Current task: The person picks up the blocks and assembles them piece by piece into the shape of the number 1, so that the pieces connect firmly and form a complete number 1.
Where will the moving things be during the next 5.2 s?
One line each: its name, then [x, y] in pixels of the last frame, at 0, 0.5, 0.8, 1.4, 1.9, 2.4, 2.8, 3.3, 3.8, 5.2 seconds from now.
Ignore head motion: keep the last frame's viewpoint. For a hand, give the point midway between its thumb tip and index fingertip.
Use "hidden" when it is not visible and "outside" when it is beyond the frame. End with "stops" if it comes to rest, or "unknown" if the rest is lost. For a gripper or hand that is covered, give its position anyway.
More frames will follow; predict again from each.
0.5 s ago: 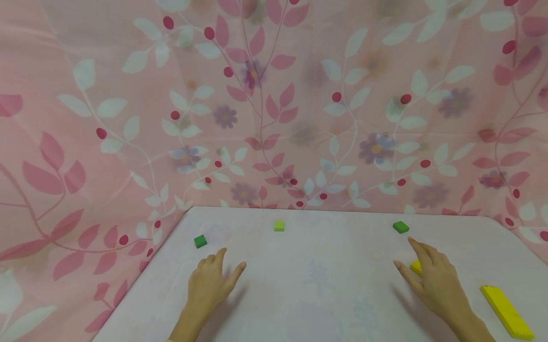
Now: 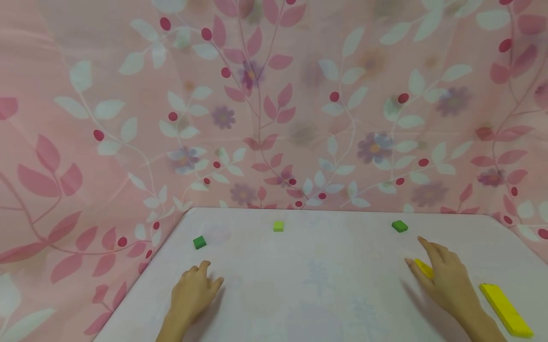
plain wooden block: [200, 296] [200, 296] [200, 296] [202, 297] [204, 298] [204, 299] [205, 299] [208, 299] [212, 298] [244, 280]
left hand: [212, 274] [208, 288] [206, 293] [201, 304] [192, 317] [189, 318] [191, 317] [191, 316] [197, 313] [228, 285]
right hand: [413, 252] [422, 253] [425, 257] [429, 262] [431, 275] [431, 280] [426, 279] stops

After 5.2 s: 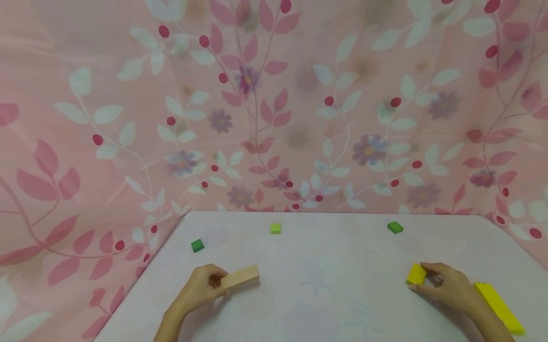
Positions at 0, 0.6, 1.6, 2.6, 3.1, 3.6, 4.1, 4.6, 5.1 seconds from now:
plain wooden block: [240, 277] [257, 274] [279, 275] [306, 280] [315, 287] [320, 295] stops
left hand: [225, 287] [243, 283] [266, 282] [292, 288] [301, 294] [305, 301] stops

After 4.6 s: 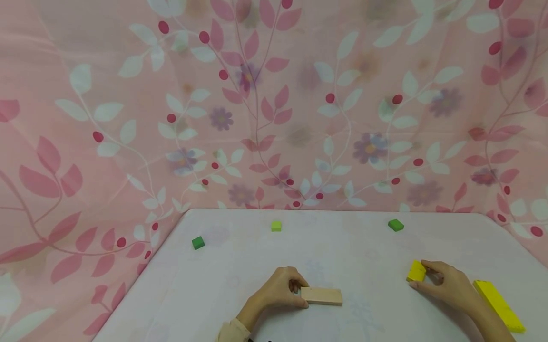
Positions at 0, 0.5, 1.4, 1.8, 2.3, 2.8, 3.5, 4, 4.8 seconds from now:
short yellow block: [416, 272] [417, 272] [406, 266] [397, 263] [383, 260] [370, 257] [351, 257] [340, 259] [328, 265]
right hand: [417, 274] [418, 274] [407, 268] [398, 266] [383, 263] [369, 260] [351, 260] [339, 262] [326, 266]

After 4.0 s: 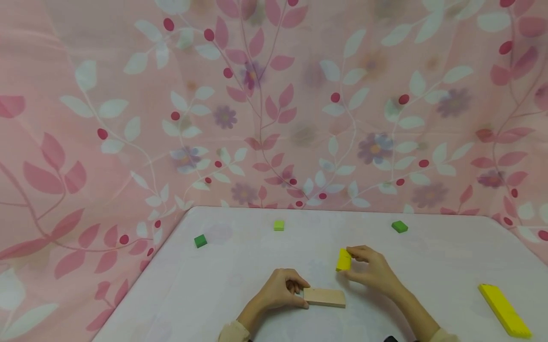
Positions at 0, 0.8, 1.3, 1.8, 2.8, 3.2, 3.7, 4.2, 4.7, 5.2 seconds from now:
short yellow block: [343, 260] [331, 266] [323, 272] [323, 274] stops
right hand: [342, 263] [329, 267] [322, 274] stops

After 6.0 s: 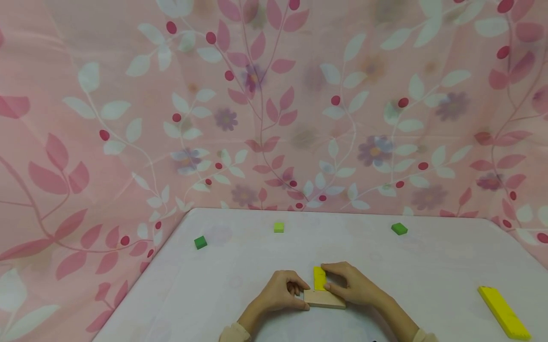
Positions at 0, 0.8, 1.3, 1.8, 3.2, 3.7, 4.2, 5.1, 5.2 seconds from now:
right hand: [321, 279] [321, 279] [323, 277] [332, 279] [363, 285] [374, 287] [387, 287] [418, 278] [422, 278]

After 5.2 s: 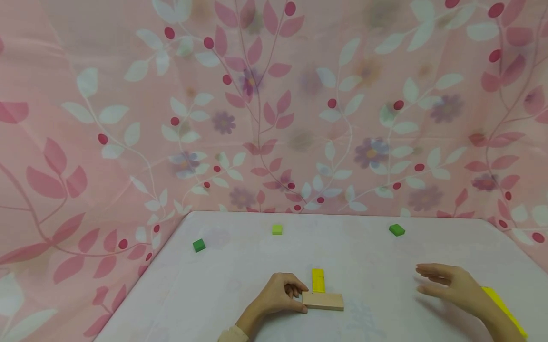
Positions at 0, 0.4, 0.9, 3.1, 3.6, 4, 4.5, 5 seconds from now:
long yellow block: [505, 310] [505, 310] [505, 310] hidden hidden hidden [469, 281] [452, 274]
right hand: [419, 278] [432, 278] [449, 278] unknown

